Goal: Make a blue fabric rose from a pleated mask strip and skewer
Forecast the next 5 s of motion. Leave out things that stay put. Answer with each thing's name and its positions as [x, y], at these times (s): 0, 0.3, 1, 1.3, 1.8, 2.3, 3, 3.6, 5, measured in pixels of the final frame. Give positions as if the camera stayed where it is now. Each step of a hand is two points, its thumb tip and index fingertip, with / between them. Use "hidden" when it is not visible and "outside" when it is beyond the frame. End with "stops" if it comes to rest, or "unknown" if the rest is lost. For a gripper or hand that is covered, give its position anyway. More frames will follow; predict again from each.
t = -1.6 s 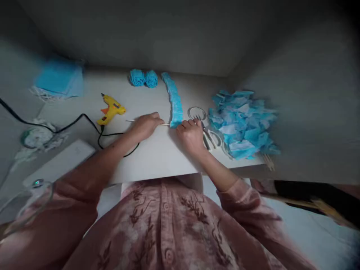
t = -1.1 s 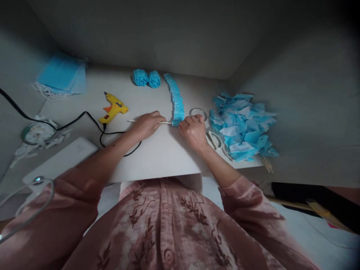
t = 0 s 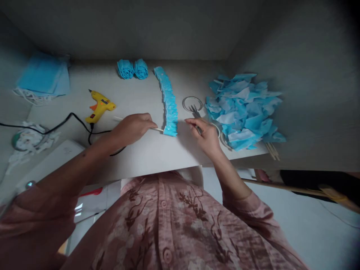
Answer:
left hand: [149, 125]/[157, 129] [150, 132]/[154, 135] [149, 122]/[155, 125] [163, 123]/[165, 119] [161, 122]/[162, 124] [161, 124]/[162, 126] [160, 124]/[161, 127] [159, 124]/[160, 126] [159, 129]/[160, 130]
right hand: [191, 126]/[184, 123] [192, 134]/[182, 129] [170, 129]/[166, 119] [170, 123]/[167, 116] [170, 124]/[168, 115] [170, 124]/[166, 117] [166, 128]/[163, 115] [173, 122]/[171, 107] [186, 111]/[182, 105]

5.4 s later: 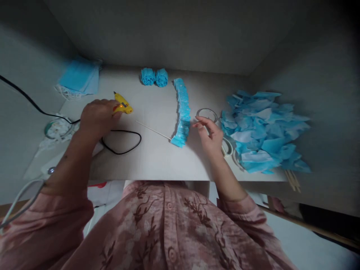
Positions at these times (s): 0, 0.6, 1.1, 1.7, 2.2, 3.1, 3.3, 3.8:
yellow hot glue gun: [120, 106] [136, 84] [159, 101] [172, 94] [258, 101] [221, 102] stops
left hand: [122, 111]/[124, 111] [128, 106]/[122, 90] [150, 117]/[144, 106] [160, 114]/[157, 101] [153, 128]/[154, 120] [164, 85]/[162, 76] [157, 85]/[154, 78] unknown
right hand: [198, 123]/[194, 118] [180, 136]/[173, 131] [209, 147]/[207, 138] [181, 114]/[180, 101] [246, 108]/[226, 99] [216, 109]/[204, 105] stops

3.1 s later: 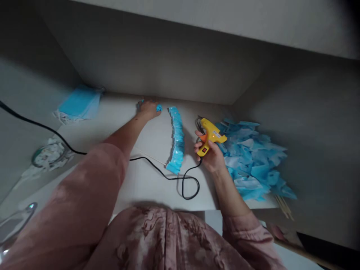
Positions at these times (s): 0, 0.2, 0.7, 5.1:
pleated blue mask strip: [178, 139] [178, 139] [178, 139] [159, 124]
blue fabric rose: [158, 108] [153, 108] hidden [139, 106]
right hand: [207, 140]/[196, 134] [207, 140]/[197, 134] [206, 142]/[196, 135] [201, 145]/[192, 137]

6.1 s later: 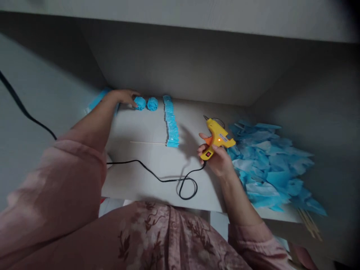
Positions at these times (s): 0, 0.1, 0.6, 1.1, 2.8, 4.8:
yellow hot glue gun: [218, 136] [217, 135] [217, 135] [217, 135] [215, 136] [206, 119]
right hand: [211, 145]/[201, 137] [211, 144]/[201, 136] [210, 143]/[201, 137] [210, 142]/[201, 136] [208, 145]/[199, 134] [198, 121]/[196, 121]

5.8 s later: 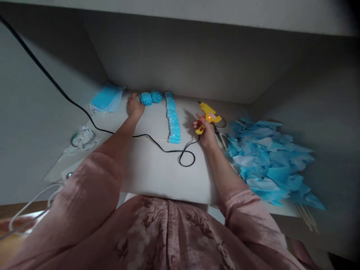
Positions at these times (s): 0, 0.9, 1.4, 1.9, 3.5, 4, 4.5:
yellow hot glue gun: [209, 116] [208, 115] [204, 117] [200, 116] [200, 117] [205, 117] [204, 118]
left hand: [142, 104]/[138, 95] [149, 105]/[142, 92] [236, 193]/[237, 192] [245, 198]/[239, 197] outside/[281, 262] [164, 90]/[157, 89] [167, 101]/[160, 98]
right hand: [200, 117]/[198, 117] [199, 117]/[197, 116] [195, 118]/[195, 118] [192, 117]/[191, 120] [192, 118]/[189, 121] [198, 118]/[194, 118] [197, 118]/[192, 119]

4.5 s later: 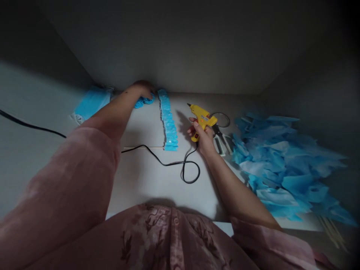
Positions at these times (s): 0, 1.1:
left hand: [160, 101]/[153, 97] [154, 93]/[147, 95]

